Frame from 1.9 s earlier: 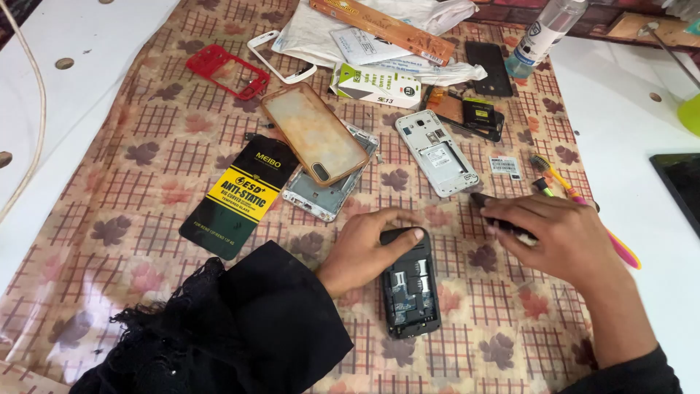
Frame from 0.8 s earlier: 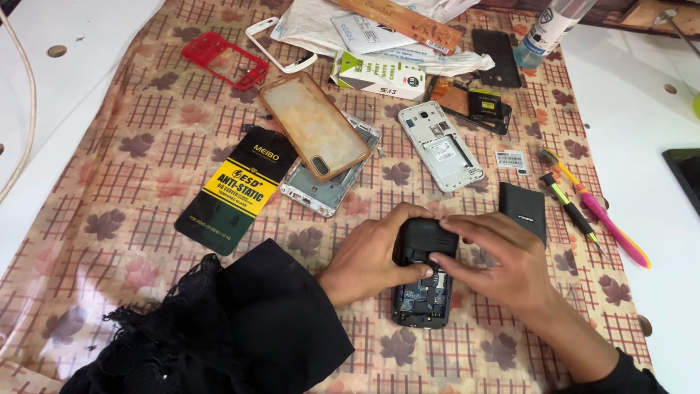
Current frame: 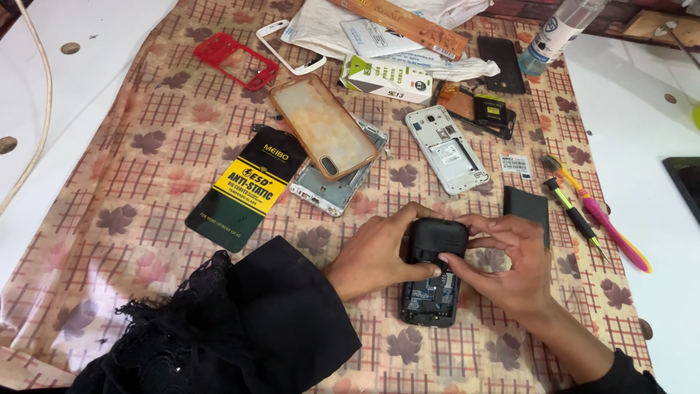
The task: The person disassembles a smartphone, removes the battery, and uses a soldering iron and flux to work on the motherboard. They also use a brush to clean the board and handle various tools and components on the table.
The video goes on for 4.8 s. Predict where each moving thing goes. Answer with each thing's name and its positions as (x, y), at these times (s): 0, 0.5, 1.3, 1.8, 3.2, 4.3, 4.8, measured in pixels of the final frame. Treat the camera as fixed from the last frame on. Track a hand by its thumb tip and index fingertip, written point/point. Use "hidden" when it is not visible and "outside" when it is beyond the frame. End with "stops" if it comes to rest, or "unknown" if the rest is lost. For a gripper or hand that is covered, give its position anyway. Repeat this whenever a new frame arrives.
black phone rear housing frame: (434, 270) (437, 276) (485, 256) (525, 248) (517, 225) stops
blue phone motherboard: (430, 288) (433, 292) (427, 275) (427, 275) (483, 254) (531, 233) (531, 233)
phone front body with screen: (432, 275) (436, 280) (427, 276) (428, 276) (433, 290) (429, 280) (428, 280)
yellow and pink toothbrush: (597, 211) (597, 211) (597, 211) (597, 211) (597, 211) (591, 207) (596, 189)
left hand: (435, 276)/(430, 219) (439, 281)/(444, 223) (427, 247)/(429, 220) (418, 232)/(429, 221) (428, 260)/(436, 220) (428, 252)/(431, 223) (429, 250)/(433, 222)
right hand: (450, 260)/(492, 220) (451, 267)/(464, 222) (488, 230)/(488, 197) (526, 231)/(526, 196) (516, 212)/(520, 204) (598, 218)/(604, 206) (584, 192)/(607, 193)

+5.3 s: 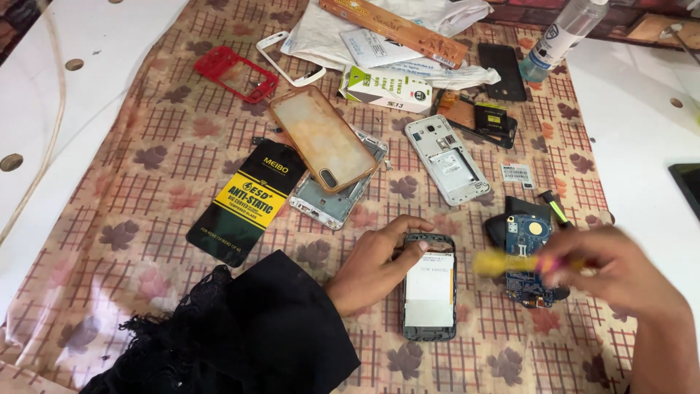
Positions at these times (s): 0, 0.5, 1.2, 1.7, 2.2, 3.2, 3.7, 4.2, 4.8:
blue phone motherboard: (528, 258) (528, 258) (528, 258) (528, 258) (528, 258) (528, 258) (528, 258) (530, 259) (465, 258)
yellow and pink toothbrush: (547, 264) (473, 313) (491, 310) (490, 273) (477, 295) (531, 225) (595, 208) (587, 227) (587, 227)
right hand: (547, 275)/(542, 265) (482, 322)/(470, 311) (497, 320)/(487, 308) (497, 279)/(492, 267) (486, 303)/(481, 290) (532, 240)/(538, 231) (597, 226)/(605, 207) (537, 228)/(540, 219) (510, 244)/(503, 230)

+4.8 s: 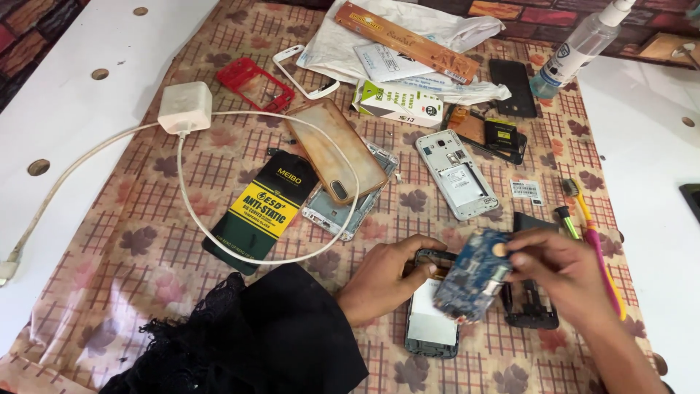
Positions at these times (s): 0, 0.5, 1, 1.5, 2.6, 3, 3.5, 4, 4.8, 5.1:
blue phone motherboard: (474, 275) (439, 303) (437, 301) (437, 300) (430, 298) stops
yellow and pink toothbrush: (595, 245) (595, 245) (595, 245) (595, 245) (595, 245) (594, 245) (602, 233) (495, 293) (509, 269) (520, 252)
left hand: (428, 271)/(437, 251) (439, 267)/(440, 254) (435, 275)/(441, 249) (435, 272)/(441, 251) (429, 275)/(439, 252) (432, 275)/(441, 252) (432, 273)/(442, 251) (423, 259)/(435, 246) (426, 256)/(439, 245) (425, 253)/(437, 241)
right hand: (517, 258)/(510, 244) (466, 286)/(461, 268) (462, 297)/(457, 264) (444, 366)/(452, 337) (507, 274)/(504, 271) (600, 236)/(601, 232) (602, 230)/(614, 230) (533, 306)/(501, 293) (532, 288)/(505, 270) (569, 254)/(525, 258)

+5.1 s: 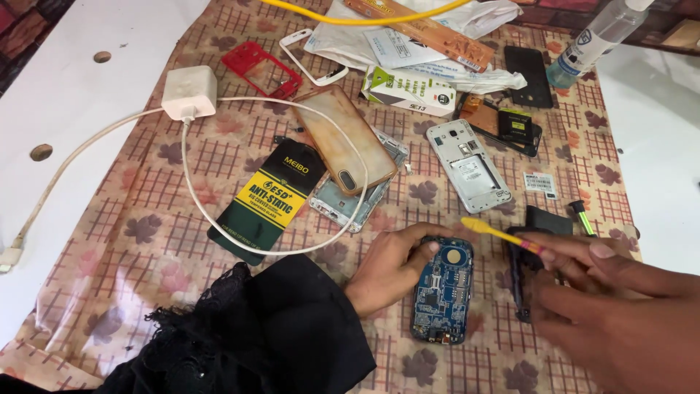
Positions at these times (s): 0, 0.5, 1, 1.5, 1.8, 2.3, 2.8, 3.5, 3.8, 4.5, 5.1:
yellow and pink toothbrush: (530, 246) (639, 140) (571, 148) stops
yellow soldering iron: hidden hidden outside outside outside (699, 260) (663, 268) (604, 279) (601, 284) (614, 309) (616, 344)
left hand: (433, 246)/(446, 234) (434, 239)/(446, 227) (425, 240)/(422, 226) (428, 241)/(418, 226) (428, 240)/(415, 225) (416, 225)/(407, 219) (415, 226)/(406, 221) (406, 231)/(407, 221) (404, 230)/(405, 222) (409, 239)/(415, 216) (410, 238)/(415, 219)
right hand: (581, 249)/(534, 252) (637, 191)/(607, 192) (654, 266)/(638, 244) outside outside outside (684, 277)/(679, 274) (641, 275)/(624, 270) (602, 244)/(608, 239) (621, 310)/(636, 300) (622, 352)/(633, 325)

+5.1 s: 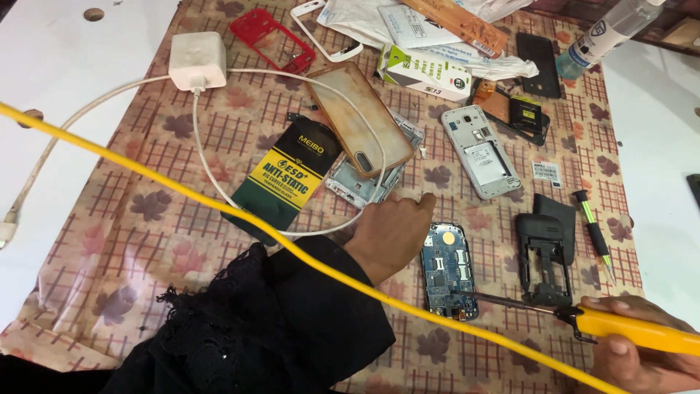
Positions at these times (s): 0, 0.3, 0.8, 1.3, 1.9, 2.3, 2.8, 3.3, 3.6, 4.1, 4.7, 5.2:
yellow soldering iron: (602, 324) (606, 324) (606, 326) (598, 324) (586, 328) (585, 335) (595, 339) (589, 331) stops
black and green screwdriver: (594, 230) (594, 230) (594, 230) (594, 230) (594, 230) (594, 230) (594, 230) (407, 192) (401, 185) (410, 185) (412, 209) (414, 211)
left hand: (414, 222)/(420, 203) (443, 227)/(419, 218) (425, 222)/(416, 212) (417, 271)/(429, 223) (421, 253)/(426, 222) (426, 257)/(422, 225) (423, 217)/(419, 210) (445, 175)/(418, 128) (430, 160)/(412, 103) (444, 177)/(435, 179) (436, 226)/(430, 215) (434, 228)/(428, 218)
right hand: (610, 331)/(621, 307) (622, 325)/(627, 319) (621, 331)/(629, 315) (610, 321)/(623, 322) (603, 332)/(641, 320) (605, 332)/(615, 324) (621, 344)/(661, 329) (613, 332)/(646, 322) (620, 336)/(660, 328) (617, 329)/(615, 327) stops

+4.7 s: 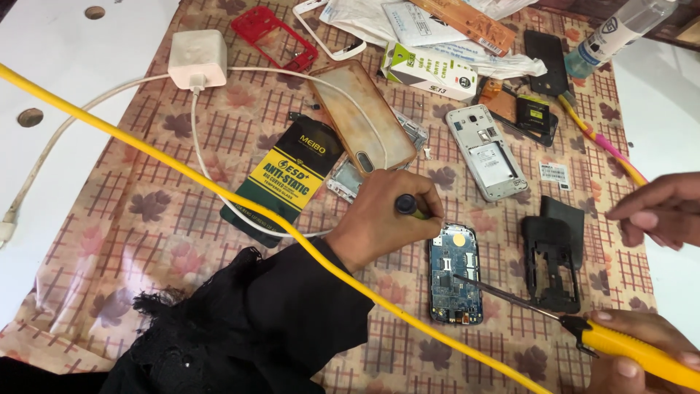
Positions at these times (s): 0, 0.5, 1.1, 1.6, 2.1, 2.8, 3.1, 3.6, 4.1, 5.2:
yellow soldering iron: (599, 336) (597, 335) (597, 347) (599, 348) (598, 344) (625, 346) (623, 342) (632, 356) (623, 352) (621, 359)
right hand: (627, 338)/(623, 333) (624, 340)/(622, 330) (616, 355)/(597, 324) (607, 352)/(579, 324) (504, 233)/(461, 235) (512, 229)/(475, 241) (540, 236)/(505, 246) (504, 231)/(468, 246) (559, 266)/(542, 311) (636, 278)/(622, 254)

